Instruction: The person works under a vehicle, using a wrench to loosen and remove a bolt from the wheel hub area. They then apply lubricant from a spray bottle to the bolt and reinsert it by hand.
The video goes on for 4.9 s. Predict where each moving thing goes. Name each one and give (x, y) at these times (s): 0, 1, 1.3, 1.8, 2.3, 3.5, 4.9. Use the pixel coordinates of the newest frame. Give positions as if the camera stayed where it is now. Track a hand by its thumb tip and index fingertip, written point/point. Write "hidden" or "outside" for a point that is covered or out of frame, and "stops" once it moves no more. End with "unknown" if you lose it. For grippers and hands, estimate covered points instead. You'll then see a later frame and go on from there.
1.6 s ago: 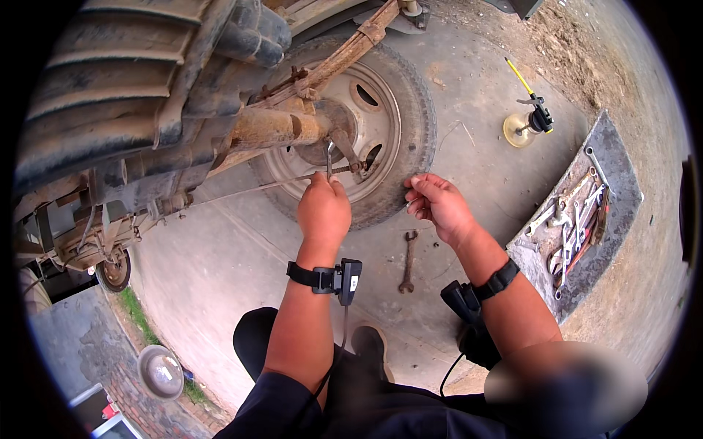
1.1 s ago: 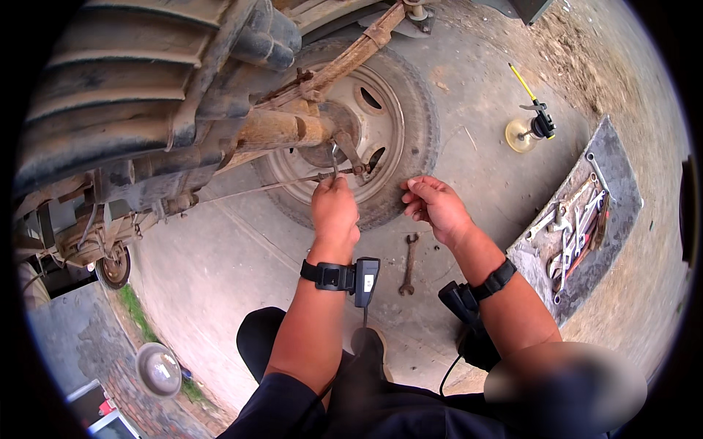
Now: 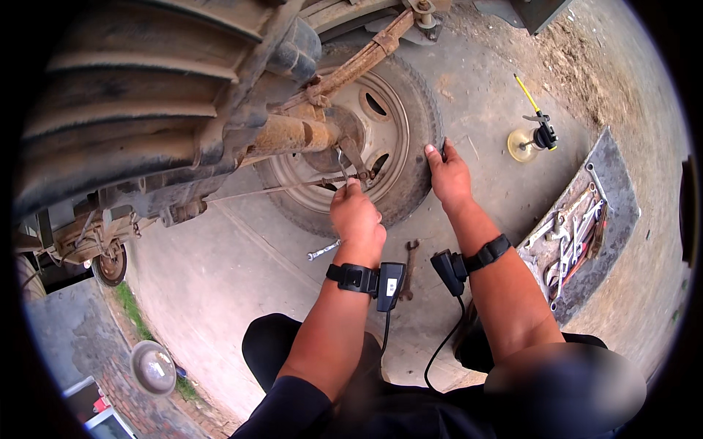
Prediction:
silver ring wrench: (345, 170) (427, 197) (439, 227) (442, 229) (438, 235) (430, 263) (433, 267)
rusty bolt: hidden hidden hidden hidden hidden (344, 209) (324, 213)
left hand: (359, 178)/(366, 183) (411, 204)/(399, 204) (332, 162)/(335, 165) (333, 150)/(337, 150) (322, 166)/(323, 163) (335, 228)/(332, 218) (314, 219)/(313, 208)
right hand: (429, 147)/(445, 141) (425, 164)/(424, 179) (435, 197)/(435, 213) (441, 200)/(440, 213) (432, 213)/(435, 219) (431, 244)/(445, 240) (494, 182)/(499, 182)

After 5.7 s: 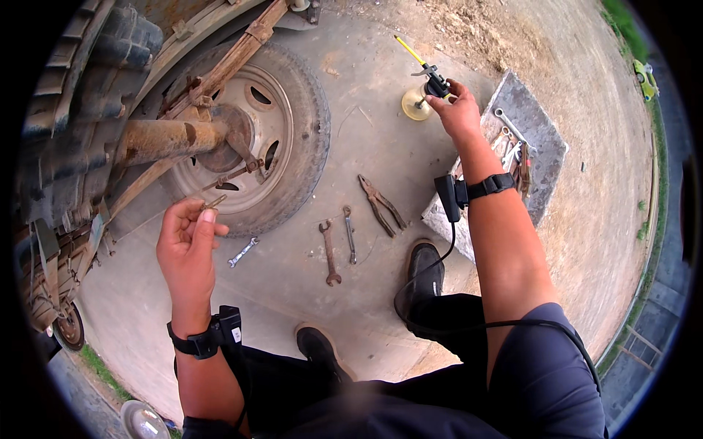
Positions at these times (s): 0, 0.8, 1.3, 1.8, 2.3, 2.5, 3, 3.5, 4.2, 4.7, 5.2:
rusty bolt: (214, 203) (232, 192) hidden hidden hidden (201, 197) (203, 202) (206, 199) (212, 194) (207, 192) (195, 204)
oil can with yellow spout: (426, 95) (417, 91) (339, 185) (289, 274) (299, 278) (328, 248) (327, 253) (321, 249) (328, 241) (386, 155) (423, 99)
left hand: (209, 212)/(203, 202) (222, 199)/(222, 190) (270, 177)/(277, 171) (279, 200)/(294, 192) (238, 207)/(250, 198) (186, 211)/(198, 200) (195, 219)/(191, 203) (202, 216)/(195, 199) (207, 211)/(199, 195) (201, 213)/(191, 197) (186, 224)/(180, 208)
right hand: (427, 99)/(448, 84) (417, 89)/(430, 67) (350, 199)/(344, 125) (323, 303)/(269, 204) (344, 279)/(274, 222) (372, 249)/(312, 198) (370, 252)/(316, 209) (366, 253)/(312, 208) (374, 244)/(324, 201) (389, 160)/(369, 111) (414, 97)/(429, 76)

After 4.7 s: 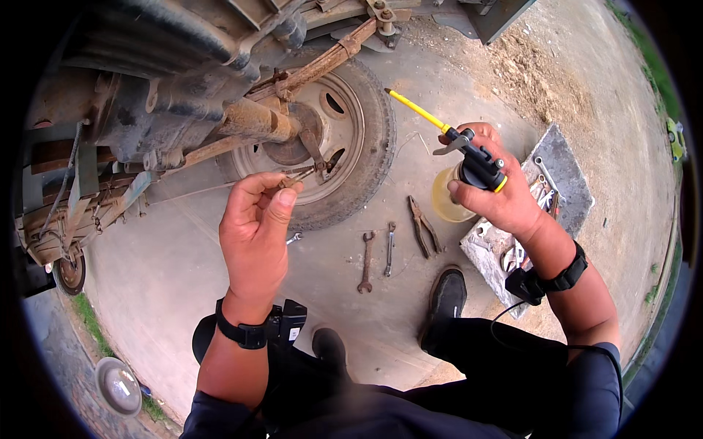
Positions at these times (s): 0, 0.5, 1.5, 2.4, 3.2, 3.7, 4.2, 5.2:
rusty bolt: (299, 177) (280, 185) (287, 191) (296, 195) (381, 252) (394, 260) (391, 253) (382, 255)
oil can with yellow spout: (468, 181) (479, 138) (473, 149) stops
small rusty nut: hidden hidden hidden (392, 225) (419, 249) (417, 256) (412, 250) (403, 252)
left hand: (290, 193)/(280, 177) (269, 200)/(262, 184) (273, 204)/(272, 188) (286, 207)/(283, 191) (367, 271)/(357, 246) (378, 277)/(368, 256) (375, 263)/(368, 255) (371, 268)/(362, 249)
right hand: (455, 187)/(449, 143) (470, 136)/(486, 119) (432, 233)/(426, 227) (401, 230)/(397, 223) (425, 258)/(419, 242) (423, 266)/(417, 247) (416, 262)/(414, 243) (399, 243)/(400, 249)

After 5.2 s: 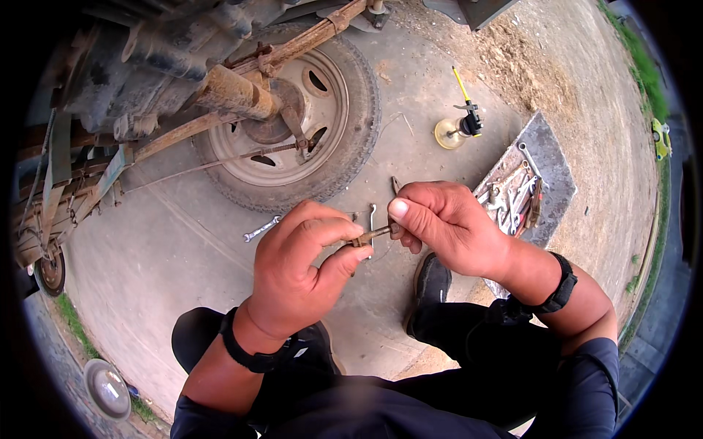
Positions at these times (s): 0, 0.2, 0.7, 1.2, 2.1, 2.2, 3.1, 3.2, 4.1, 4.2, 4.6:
rusty bolt: (373, 234) (363, 228) (369, 225) (362, 221) (366, 239) (367, 236) (369, 239) (367, 241) (365, 240) (372, 247) (361, 249)
small rusty nut: (395, 230) (386, 221) (385, 222) (382, 215) (384, 235) (383, 230) (383, 235) (383, 235) (381, 235) (385, 243) (382, 241)
left hand: (361, 248)/(352, 227) (359, 243)/(345, 223) (347, 225)/(355, 246) (358, 237)/(343, 228) (348, 240)/(348, 257) (357, 244)/(349, 248) (360, 250)/(350, 251) (368, 254)/(353, 244) (361, 252)/(348, 248) (363, 257)/(352, 256) (366, 264)/(350, 249)
right hand: (391, 220)/(392, 227) (388, 234)/(390, 212) (389, 234)/(388, 207) (383, 228)/(386, 205) (382, 247)/(377, 226) (378, 239)/(379, 228) (382, 240)/(385, 225) (379, 227)/(392, 238) (379, 252)/(387, 225) (384, 258)/(385, 232) (371, 246)/(389, 251)

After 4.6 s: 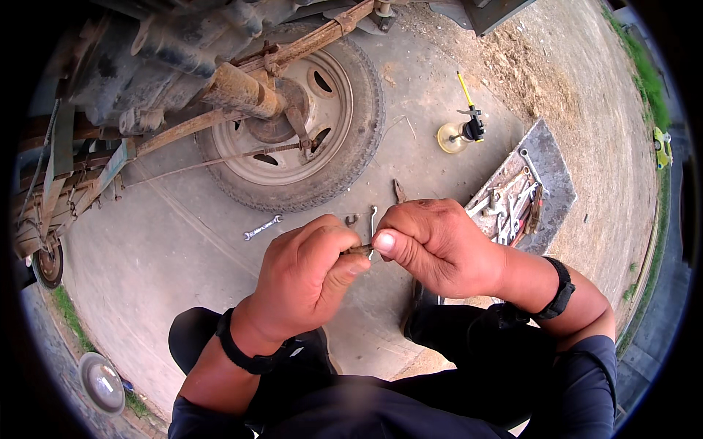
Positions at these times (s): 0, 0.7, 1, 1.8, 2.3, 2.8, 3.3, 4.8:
right hand: (373, 248)/(389, 252) (374, 254)/(389, 242) (370, 254)/(386, 236) (376, 257)/(384, 240) (374, 259)/(389, 242) (371, 251)/(388, 253) (364, 238)/(383, 268) (365, 244)/(392, 256)

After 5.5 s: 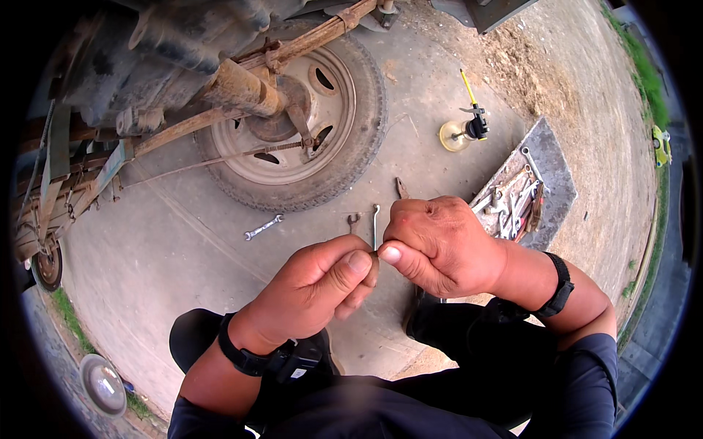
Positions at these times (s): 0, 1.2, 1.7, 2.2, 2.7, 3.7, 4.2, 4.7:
rusty bolt: (373, 255) (367, 248) (354, 245) (356, 257) (358, 265) (363, 250) stops
left hand: (368, 256)/(364, 284) (351, 250)/(366, 266) (361, 266)/(341, 247) (362, 270)/(344, 259) (367, 272)/(348, 265) (352, 256)/(342, 269) stops
right hand: (382, 248)/(399, 250) (377, 257)/(380, 236) (369, 228)/(386, 247) (369, 271)/(374, 252) (375, 278)/(376, 266) (379, 262)/(384, 241) (382, 265)/(378, 239) (376, 261)/(372, 238)

